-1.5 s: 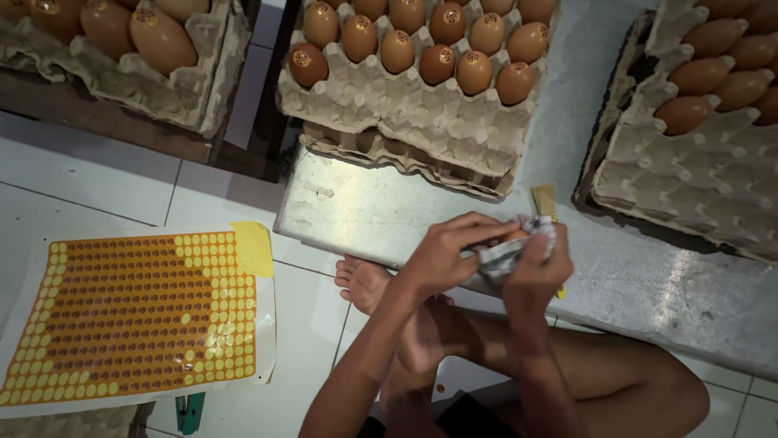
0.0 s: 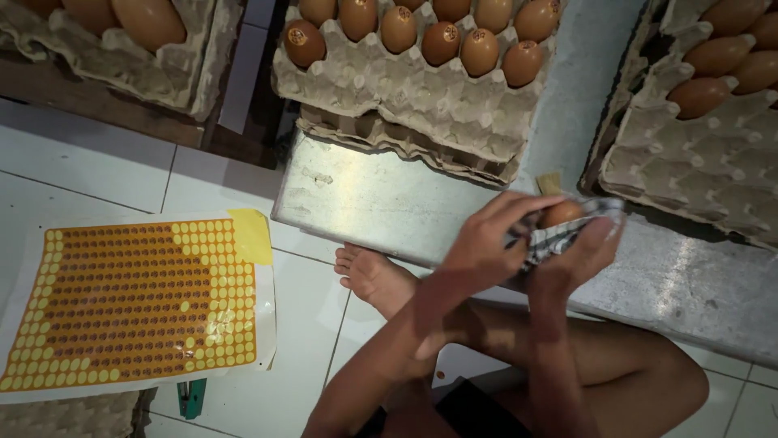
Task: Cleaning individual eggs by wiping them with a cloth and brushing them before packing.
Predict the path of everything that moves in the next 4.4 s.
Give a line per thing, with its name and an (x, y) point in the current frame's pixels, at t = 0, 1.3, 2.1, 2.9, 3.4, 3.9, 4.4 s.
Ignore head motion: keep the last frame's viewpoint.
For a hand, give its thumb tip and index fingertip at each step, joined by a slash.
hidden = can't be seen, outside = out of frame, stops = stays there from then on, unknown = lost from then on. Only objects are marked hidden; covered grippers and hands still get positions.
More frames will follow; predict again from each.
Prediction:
brown egg: (560, 215) (557, 183) (555, 184) (556, 181) (552, 183) (553, 185) (551, 199)
black-and-white checkered cloth: (563, 234) (562, 202) (564, 203) (560, 199) (563, 201) (557, 197) (555, 216)
left hand: (524, 235)/(560, 194) (528, 193)/(557, 166) (531, 197)/(556, 165) (524, 196)/(556, 159) (517, 200)/(541, 167) (510, 204)/(547, 174) (523, 210)/(554, 178)
right hand: (598, 205)/(598, 189) (614, 189)/(578, 180) (619, 189)/(575, 188) (597, 184)/(570, 177) (610, 188)/(574, 185) (599, 185)/(570, 187) (595, 206)/(571, 191)

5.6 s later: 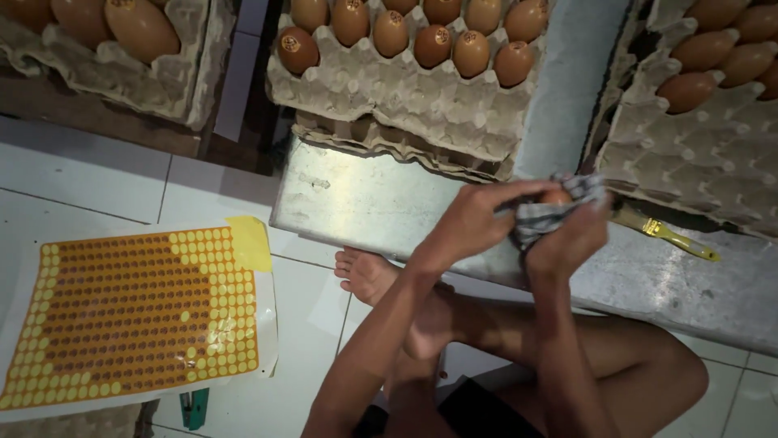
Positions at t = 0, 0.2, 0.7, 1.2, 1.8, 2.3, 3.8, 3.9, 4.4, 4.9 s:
brown egg: (553, 196) (548, 198) (549, 196) (543, 200) (548, 196) (546, 207) (522, 209) (505, 207) (565, 202) (549, 215)
black-and-white checkered cloth: (554, 211) (561, 211) (556, 211) (556, 207) (558, 207) (575, 211) (570, 182) (569, 171) stops
yellow-handled paintbrush: (663, 231) (663, 231) (663, 231) (663, 231) (663, 231) (663, 231) (663, 231) (663, 231) (660, 235) (678, 281)
left hand: (520, 210)/(549, 182) (529, 211)/(547, 179) (525, 214)/(547, 186) (532, 214)/(548, 191) (526, 210)/(549, 191) (541, 220)/(556, 190) (517, 228)/(504, 181) (498, 224)/(490, 179) (554, 215)/(566, 182) (552, 235)/(547, 202)
right hand: (593, 189)/(566, 180) (602, 190)/(565, 183) (582, 187)/(552, 185) (585, 190)/(557, 191) (574, 184)/(559, 185) (581, 193)/(567, 189) (566, 191)/(613, 150) (549, 195)/(589, 143) (678, 272)/(685, 243) (706, 282)/(734, 280)

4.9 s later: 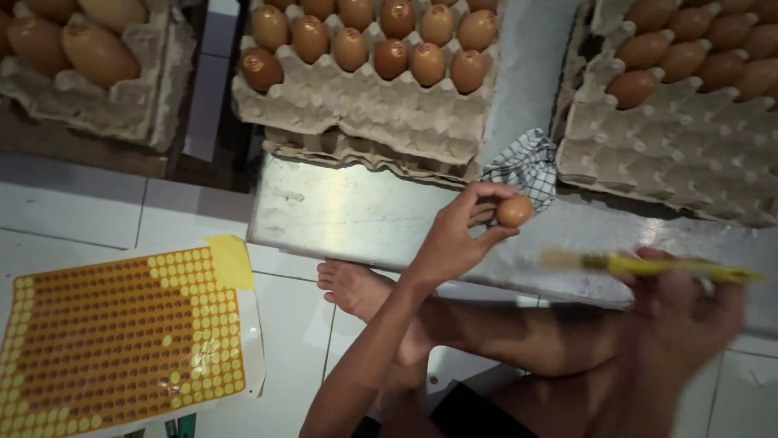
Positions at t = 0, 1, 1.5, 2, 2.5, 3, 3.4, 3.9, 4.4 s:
yellow-handled paintbrush: (638, 265) (554, 273) (620, 228) (582, 246) (611, 239) (624, 232) (533, 294) (601, 263) (565, 268)
left hand: (518, 230)/(511, 198) (521, 241)/(525, 203) (517, 237)/(525, 206) (517, 232)/(528, 201) (523, 236)/(534, 199) (522, 242)/(525, 199) stops
right hand: (666, 264)/(691, 260) (575, 273)/(560, 264) (645, 229)/(667, 238) (612, 244)/(626, 249) (632, 241)/(653, 251) (659, 239)/(685, 238) (571, 309)/(529, 282) (629, 276)/(619, 279) (589, 282)/(604, 292)

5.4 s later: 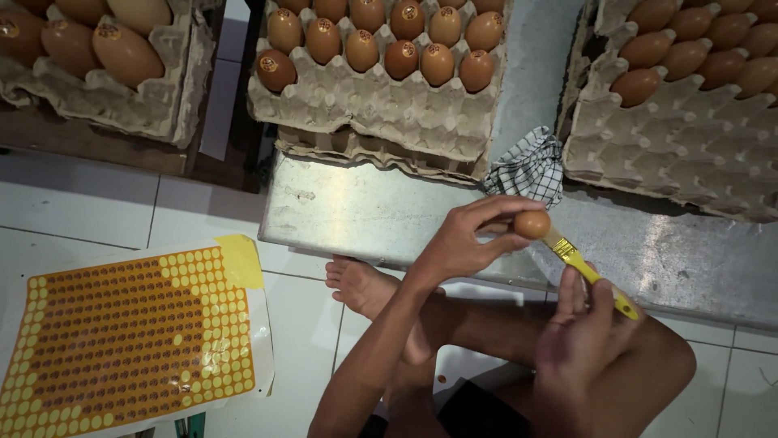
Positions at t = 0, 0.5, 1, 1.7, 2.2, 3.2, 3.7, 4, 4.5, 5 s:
yellow-handled paintbrush: (587, 270) (587, 271) (599, 259) (601, 260) (595, 256) (606, 264) (610, 259) (600, 263) (595, 256) (605, 256)
left hand: (529, 240)/(541, 208) (528, 236)/(542, 204) (528, 233)/(535, 200) (522, 234)/(533, 202) (520, 237)/(533, 204) (531, 246)/(533, 213) (520, 243)/(534, 210) (516, 229)/(535, 195) (528, 244)/(534, 207) (529, 240)/(533, 210)
right hand: (603, 283)/(615, 291) (625, 279)/(623, 287) (624, 274)/(629, 285) (621, 271)/(613, 273) (617, 264)/(629, 272) (630, 271)/(634, 279) (634, 268)/(637, 275) (632, 274)/(632, 275) (614, 262)/(631, 270) (621, 263)/(635, 270)

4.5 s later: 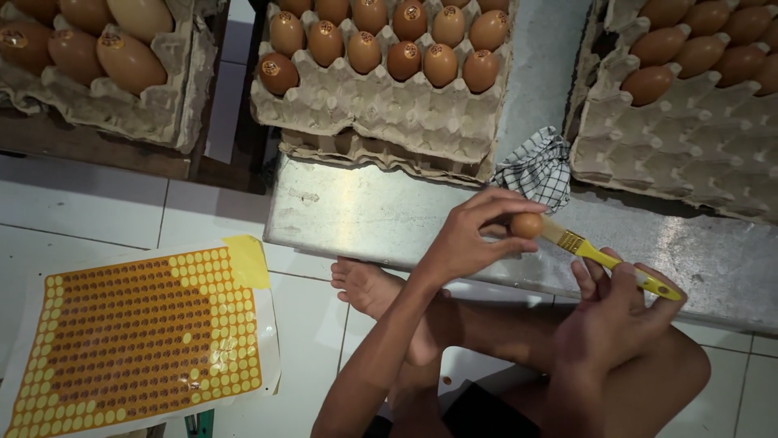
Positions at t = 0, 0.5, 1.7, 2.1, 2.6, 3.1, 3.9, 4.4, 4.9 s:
yellow-handled paintbrush: (605, 260) (616, 260) (630, 267) (624, 262) (619, 263) (625, 270) (619, 258) (625, 261) (621, 265)
right hand: (625, 267)/(643, 275) (632, 267)/(647, 275) (619, 267)/(641, 278) (648, 270)/(654, 274) (642, 270)/(655, 276) (608, 267)/(635, 283) (636, 265)/(653, 269) (658, 270)/(663, 271) (604, 256)/(631, 270)

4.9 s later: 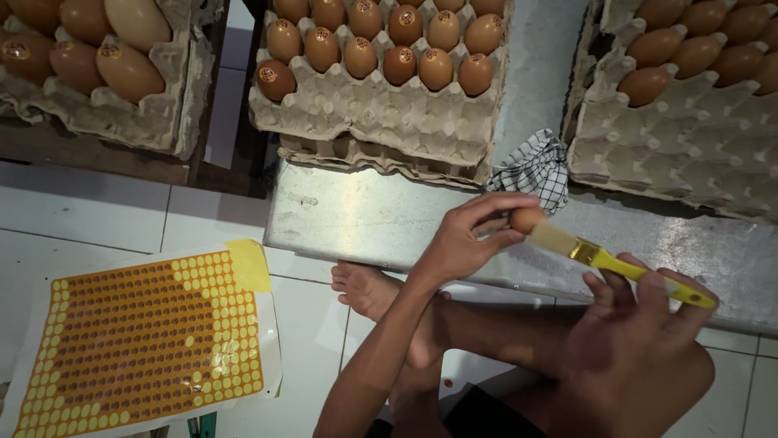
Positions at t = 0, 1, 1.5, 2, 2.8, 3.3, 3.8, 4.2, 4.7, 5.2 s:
brown egg: (525, 219) (477, 113) (474, 113) (459, 117) (448, 134) stops
yellow-handled paintbrush: (617, 265) (593, 252) (574, 238) stops
orange and yellow sticker sheet: (148, 343) (148, 343) (148, 343) (148, 343) (146, 350) (190, 345) (209, 353) (196, 369) (182, 384) (170, 378)
left hand: (525, 236)/(537, 205) (482, 138)/(472, 95) (469, 144)/(459, 102) (482, 163)/(468, 121) (178, 406)/(169, 434) (230, 392)/(207, 382) (259, 383)/(247, 385) (273, 374)/(252, 374) (281, 379)/(257, 365) (315, 404)/(333, 421)
right hand: (601, 257)/(627, 270) (610, 263)/(631, 265) (622, 257)/(660, 249) (350, 288)/(327, 268) (338, 298)/(333, 271) (342, 305)/(319, 287) (274, 387)/(265, 362) (274, 386)/(262, 378) (271, 375)/(263, 373) (299, 338)/(298, 336)

